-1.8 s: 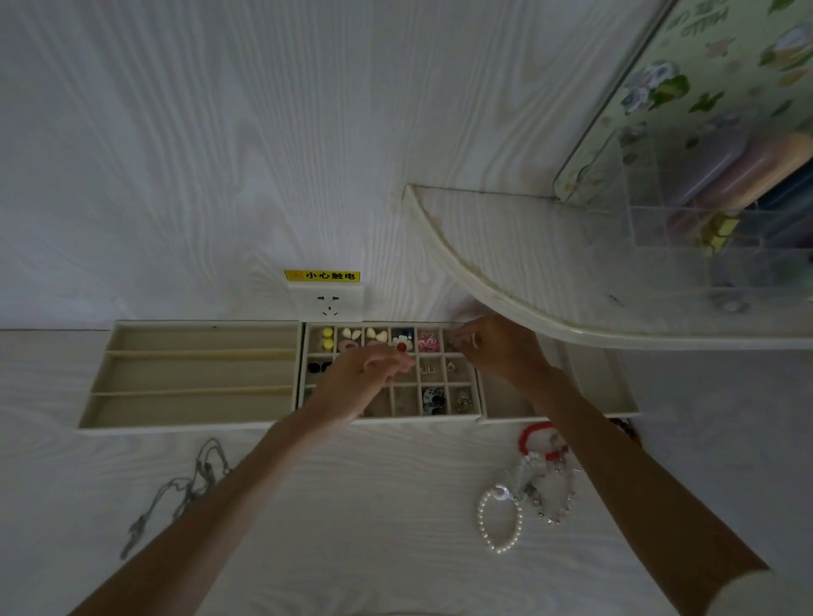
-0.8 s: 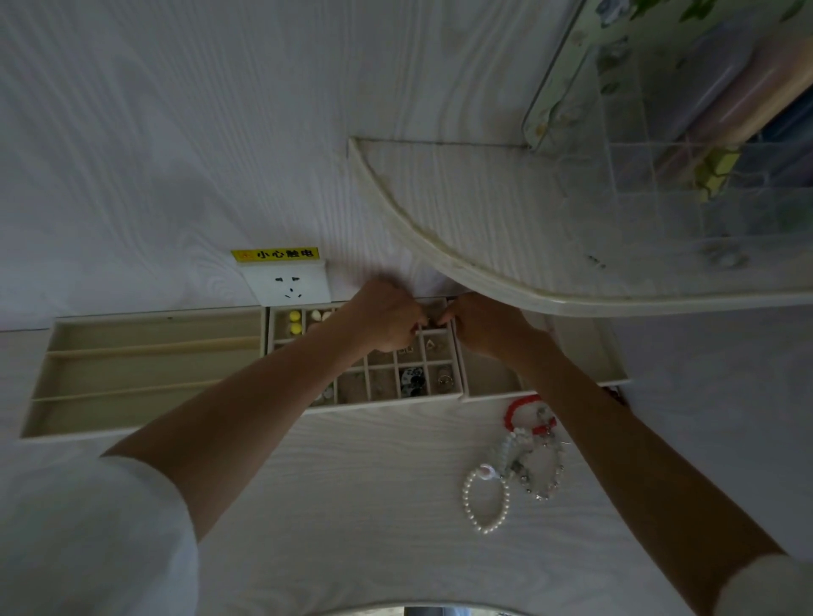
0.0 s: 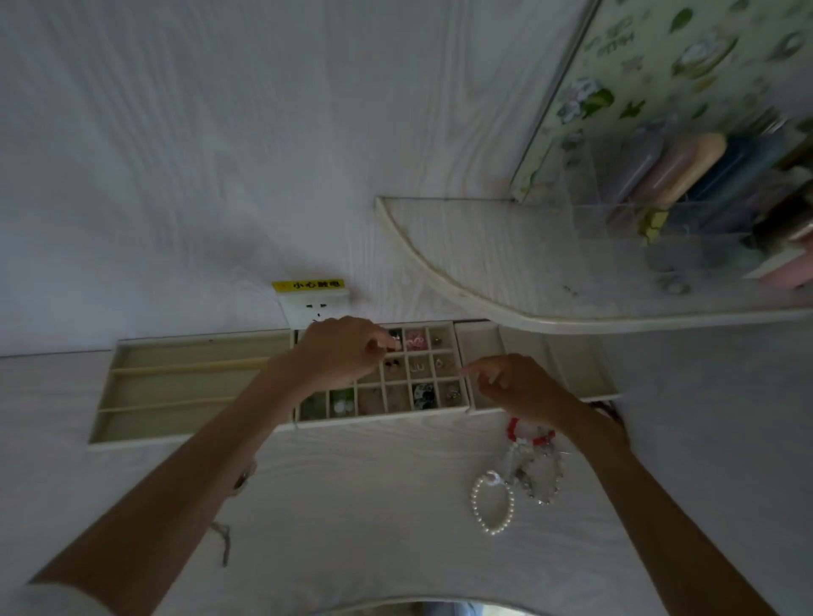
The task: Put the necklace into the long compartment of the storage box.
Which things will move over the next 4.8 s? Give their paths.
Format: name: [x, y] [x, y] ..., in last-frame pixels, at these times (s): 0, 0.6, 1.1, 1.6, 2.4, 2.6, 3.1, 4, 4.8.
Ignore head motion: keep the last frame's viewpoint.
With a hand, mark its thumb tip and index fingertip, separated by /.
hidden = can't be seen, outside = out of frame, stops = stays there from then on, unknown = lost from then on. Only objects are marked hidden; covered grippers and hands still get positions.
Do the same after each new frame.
thin necklace with dark pendant: [215, 464] [215, 464] [215, 471] [187, 474] [182, 326] [213, 322] [210, 335] [211, 352] [201, 352]
left hand: [386, 342]/[400, 344] [178, 460]/[201, 447] [169, 481]/[180, 475] [192, 504]/[226, 472] [138, 336]/[150, 333] [167, 329]/[178, 326] [153, 344]/[158, 342] [138, 354]/[138, 344] [126, 359]/[154, 361]
right hand: [477, 381]/[454, 373] [300, 491]/[279, 448] [228, 491]/[237, 482] [184, 468]/[196, 460] [218, 317]/[204, 324] [247, 314]/[239, 318] [257, 335]/[259, 331] [269, 339]/[272, 344] [276, 361]/[252, 342]

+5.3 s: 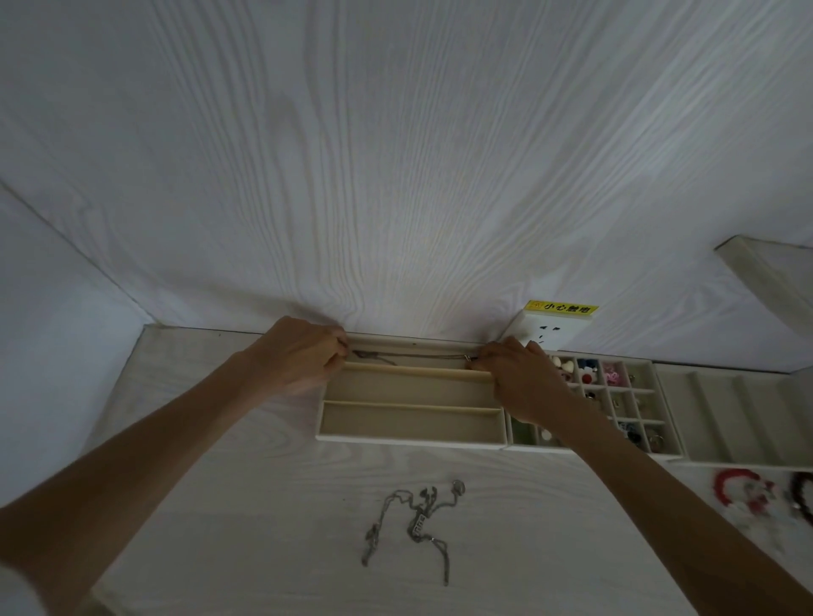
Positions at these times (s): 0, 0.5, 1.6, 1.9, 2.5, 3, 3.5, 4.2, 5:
thin necklace with silver pendant: [394, 494] [394, 494] [394, 494] [394, 494] [394, 494] [426, 490] [461, 503] [482, 352] [427, 379]
left hand: [346, 348]/[354, 352] [379, 356]/[369, 369] [352, 340]/[341, 356] [348, 345]/[357, 352] [376, 398]/[373, 394] [429, 484]/[446, 462] [507, 499]/[516, 494] [424, 386]/[432, 380] [362, 374]/[365, 370]
right hand: [496, 375]/[461, 354] [502, 356]/[482, 356] [510, 363]/[474, 350] [511, 364]/[478, 349] [478, 454]/[464, 447] [462, 482]/[455, 473] [513, 468]/[501, 457] [594, 330]/[595, 324] [499, 384]/[496, 377]

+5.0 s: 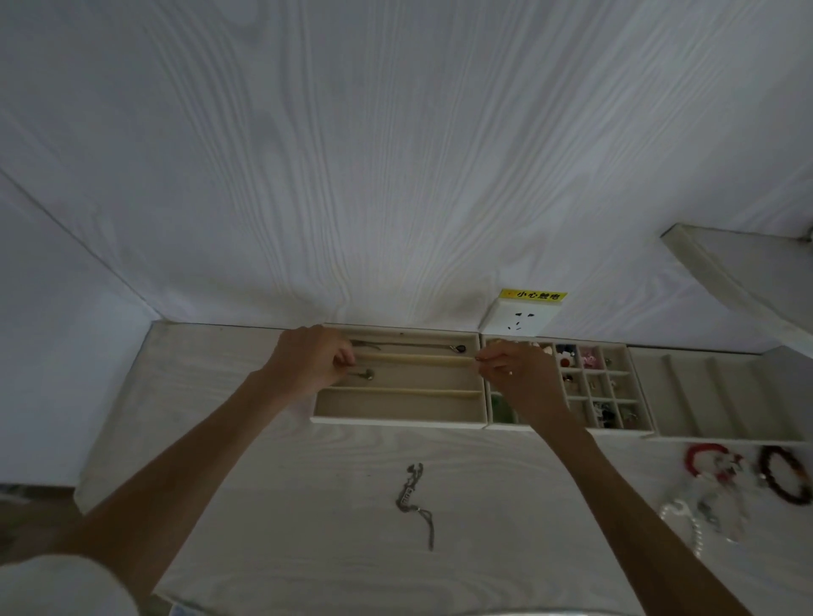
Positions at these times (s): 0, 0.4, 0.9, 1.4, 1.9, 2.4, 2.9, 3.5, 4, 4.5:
thin necklace with silver pendant: [413, 366] [405, 371] [408, 376] [405, 376] [405, 376] [406, 385] stops
silver chain necklace: [409, 504] [409, 504] [409, 504] [409, 504] [409, 504] [409, 504] [412, 503] [413, 502] [398, 429] [450, 335]
left hand: [351, 362]/[355, 358] [333, 360]/[340, 358] [339, 363]/[346, 359] [337, 364]/[343, 368] [334, 373]/[351, 362] [368, 432]/[375, 420] [381, 488]/[393, 483] [406, 548]/[433, 456] [398, 430]/[410, 434] [388, 364]/[401, 371]
right hand: [478, 367]/[474, 361] [466, 369]/[466, 367] [465, 364]/[466, 366] [520, 402]/[486, 373] [504, 420]/[479, 383] [460, 486]/[455, 468] [416, 514]/[406, 500] [410, 488]/[407, 477] [469, 376]/[469, 373] [534, 310]/[538, 302]

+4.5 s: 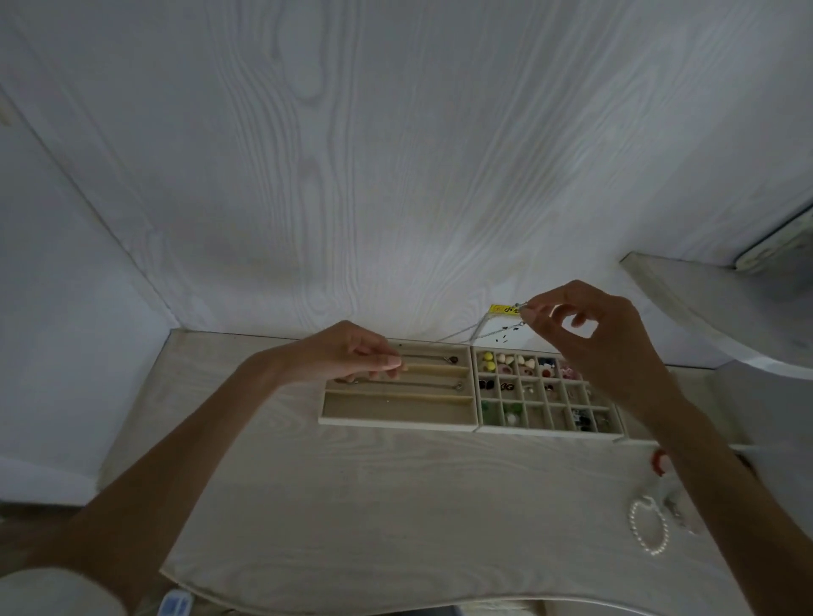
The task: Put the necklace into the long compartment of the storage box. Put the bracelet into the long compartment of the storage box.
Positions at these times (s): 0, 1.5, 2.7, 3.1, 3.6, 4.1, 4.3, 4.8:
silver chain necklace: [451, 337] [405, 408] stops
left hand: [397, 362]/[407, 369] [338, 391]/[347, 392] [331, 406]/[353, 393] [328, 405]/[349, 393] [424, 367]/[436, 369] [579, 432]/[584, 437] [620, 457]/[621, 458] [642, 511]/[632, 492]
right hand: [518, 315]/[522, 308] [469, 398]/[476, 403] [505, 441]/[470, 419] [506, 444]/[472, 421] [570, 460]/[558, 448] [731, 547]/[713, 545] [736, 549]/[723, 543] [671, 509]/[657, 482]

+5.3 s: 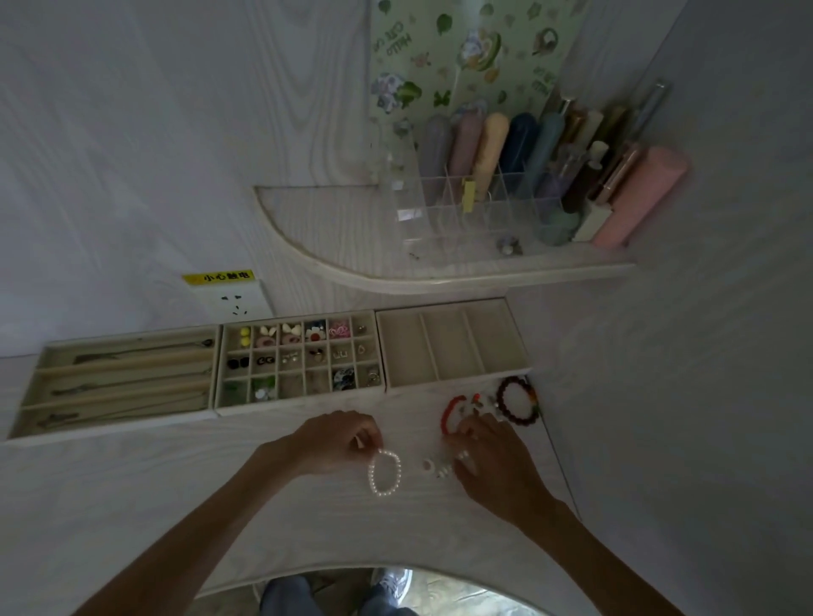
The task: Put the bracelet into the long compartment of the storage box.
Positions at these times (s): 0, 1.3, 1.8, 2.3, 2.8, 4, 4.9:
white pearl bracelet: [385, 472] [402, 332] stops
clear bead bracelet: [445, 466] [449, 462] [449, 462] [449, 462] [449, 462] [449, 411] [410, 363]
left hand: [377, 453]/[382, 449] [386, 325]/[391, 319] [400, 349]/[411, 338] [396, 335]/[396, 318] [392, 352]/[397, 343] [430, 408]/[433, 404] [398, 353]/[394, 351]
right hand: [453, 464]/[443, 451] [427, 323]/[426, 320] [422, 330]/[415, 322] [429, 340]/[417, 327] [430, 346]/[416, 344] [475, 407]/[471, 398] [429, 354]/[422, 359]

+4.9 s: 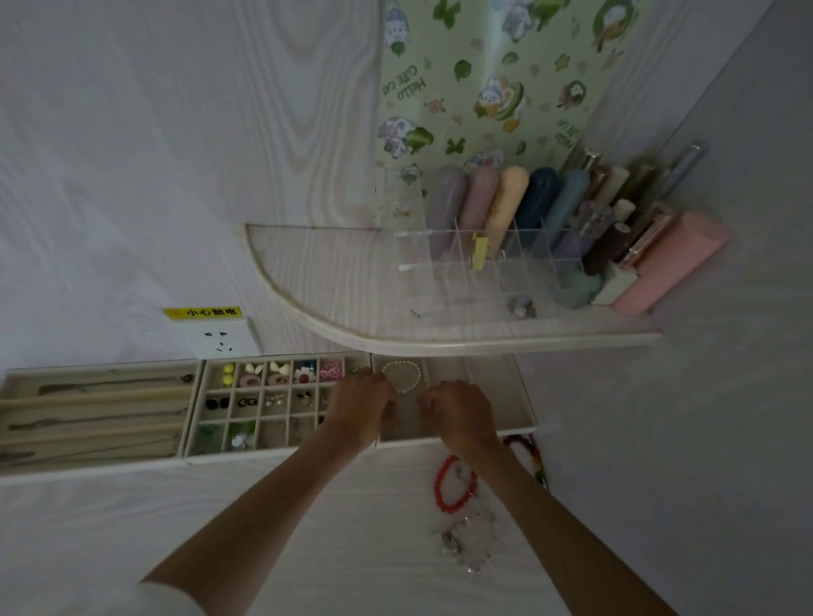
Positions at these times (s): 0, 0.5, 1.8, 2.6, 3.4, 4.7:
red bead bracelet: [455, 483] [455, 483] [455, 483] [455, 485] [458, 461] [451, 376]
left hand: [392, 402]/[389, 399] [387, 445]/[381, 444] [402, 429]/[409, 430] [447, 473]/[430, 467] [454, 457]/[454, 440] [420, 391]/[430, 385]
right hand: [426, 407]/[418, 411] [451, 431]/[421, 418] [477, 428]/[459, 398] [471, 475]/[477, 490] [466, 462]/[464, 458] [466, 351]/[471, 358]

